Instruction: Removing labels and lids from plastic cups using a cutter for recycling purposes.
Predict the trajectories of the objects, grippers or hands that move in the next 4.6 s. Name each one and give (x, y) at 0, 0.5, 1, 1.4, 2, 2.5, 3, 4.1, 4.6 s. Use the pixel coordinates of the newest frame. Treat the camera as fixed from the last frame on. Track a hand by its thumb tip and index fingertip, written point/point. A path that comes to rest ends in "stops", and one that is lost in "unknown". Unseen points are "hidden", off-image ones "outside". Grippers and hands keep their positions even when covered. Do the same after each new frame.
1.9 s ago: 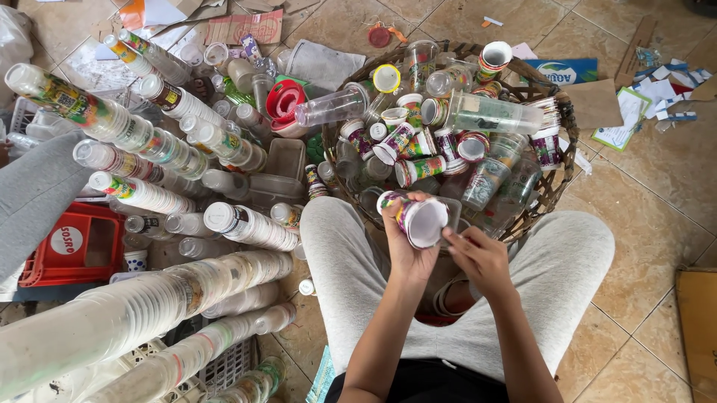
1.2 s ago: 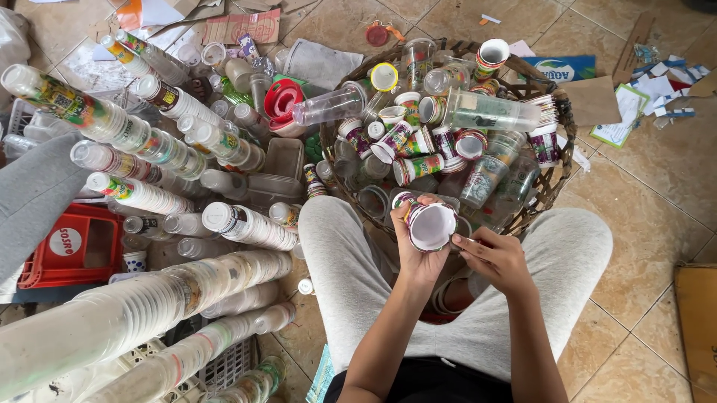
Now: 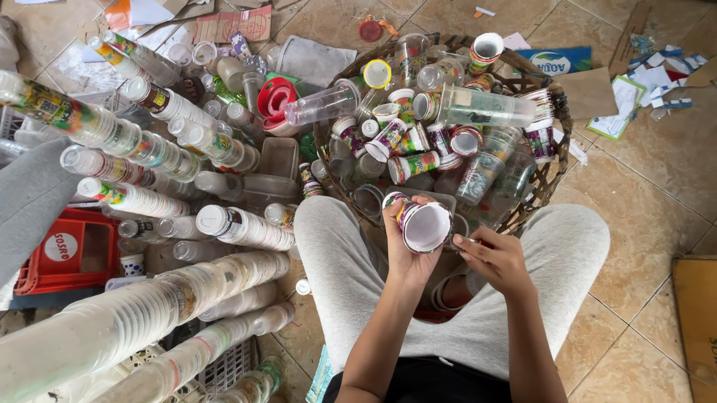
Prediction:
purple printed plastic cup: (419, 222) (392, 209) (410, 210) (411, 205) (420, 208) (391, 204) (398, 184) (435, 194) (434, 203)
red-handled cutter: (462, 245) (469, 231) (466, 224) (456, 215) (459, 225) (459, 222) (463, 234) (473, 243) (474, 233)
left hand: (399, 203)/(411, 200) (375, 193)/(384, 192) (398, 191)/(408, 191) (407, 187)/(415, 188) (420, 191)/(421, 195) (389, 186)/(393, 190) (395, 172)/(400, 164) (422, 178)/(423, 167) (425, 189)/(425, 179)
right hand: (462, 248)/(454, 237) (448, 229)/(451, 205) (446, 213)/(443, 221) (439, 208)/(446, 208) (444, 211)/(450, 225) (449, 218)/(448, 213) (459, 209)/(465, 186) (459, 244)/(457, 235) (464, 236)/(463, 231)

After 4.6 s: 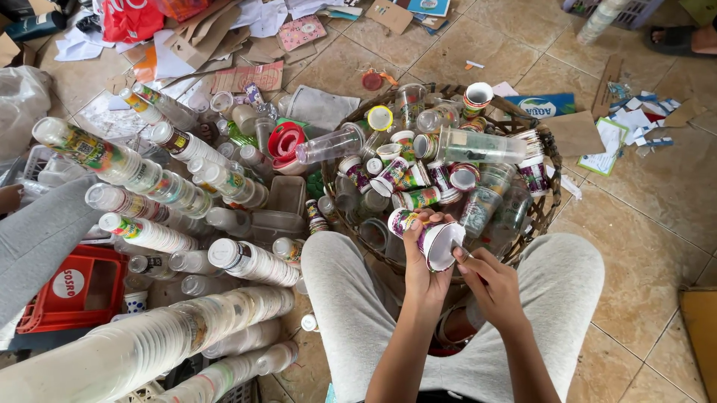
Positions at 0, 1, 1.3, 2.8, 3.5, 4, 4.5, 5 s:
purple printed plastic cup: (429, 236) (427, 241) (428, 244) (428, 238) (420, 235) (408, 246) (407, 248) (410, 256)
red-handled cutter: (468, 264) (465, 263) (463, 277) (463, 259) (465, 277) (451, 272) stops
left hand: (420, 224)/(420, 214) (408, 224)/(414, 221) (411, 226)/(415, 224) (414, 218)/(420, 220) (392, 222)/(411, 211) (385, 230)/(392, 231) (381, 234)/(387, 238) (383, 243)/(394, 241)
right hand: (459, 267)/(457, 262) (459, 273)/(450, 268) (458, 281)/(450, 281) (461, 264)/(450, 257) (452, 274)/(443, 263) (442, 273)/(432, 267) (443, 275)/(433, 271) (447, 271)/(439, 269)

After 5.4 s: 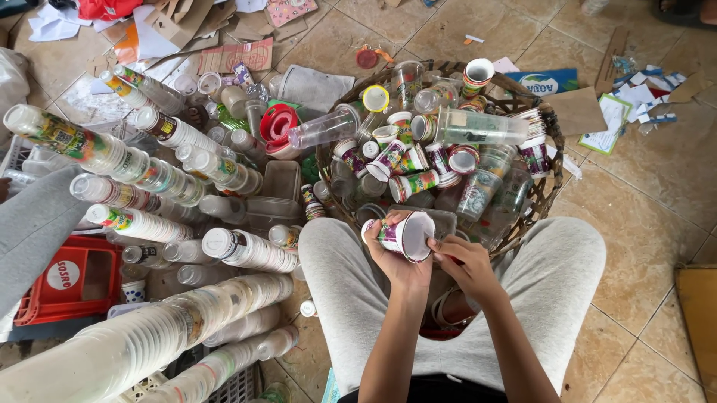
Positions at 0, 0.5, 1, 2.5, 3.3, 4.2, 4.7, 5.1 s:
purple printed plastic cup: (401, 235) (397, 232) (404, 234) (408, 233) (406, 221) (404, 212) (397, 219) (377, 231)
red-handled cutter: (446, 254) (442, 246) (447, 248) (448, 255) (445, 240) (471, 234) (461, 263) (435, 270)
left hand: (377, 222)/(384, 220) (379, 218)/(382, 220) (385, 219)/(388, 225) (383, 220)/(390, 222) (380, 215)/(386, 216) (383, 206)/(398, 195) (363, 213)/(389, 191) (361, 220)/(373, 196)
right hand: (438, 251)/(426, 243) (435, 243)/(421, 233) (446, 248)/(435, 249) (443, 251)/(429, 242) (439, 236)/(427, 220) (472, 199)/(464, 177) (454, 241)/(441, 230) (419, 267)/(409, 260)

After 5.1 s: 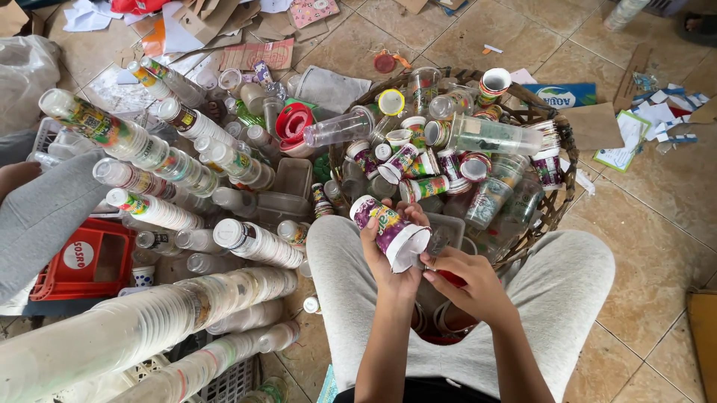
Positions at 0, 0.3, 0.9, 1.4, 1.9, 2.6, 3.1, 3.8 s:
purple printed plastic cup: (390, 232) (391, 224) (390, 243) (403, 241) (408, 240) (415, 233) (406, 231) (412, 233)
red-handled cutter: (446, 274) (448, 278) (452, 276) (454, 271) (458, 264) (458, 255) (455, 250) (458, 244)
left hand: (374, 220)/(387, 197) (358, 228)/(377, 201) (355, 231)/(366, 223) (367, 228)/(377, 218) (374, 226)/(384, 218) (390, 215)/(395, 219) (381, 214)/(387, 215) (392, 213)/(397, 213)
right hand: (430, 270)/(420, 263) (434, 274)/(425, 268) (437, 275)/(430, 272) (444, 268)/(435, 261) (449, 261)/(441, 253) (447, 254)/(439, 247) (443, 245)/(435, 243) (445, 240)/(438, 240)

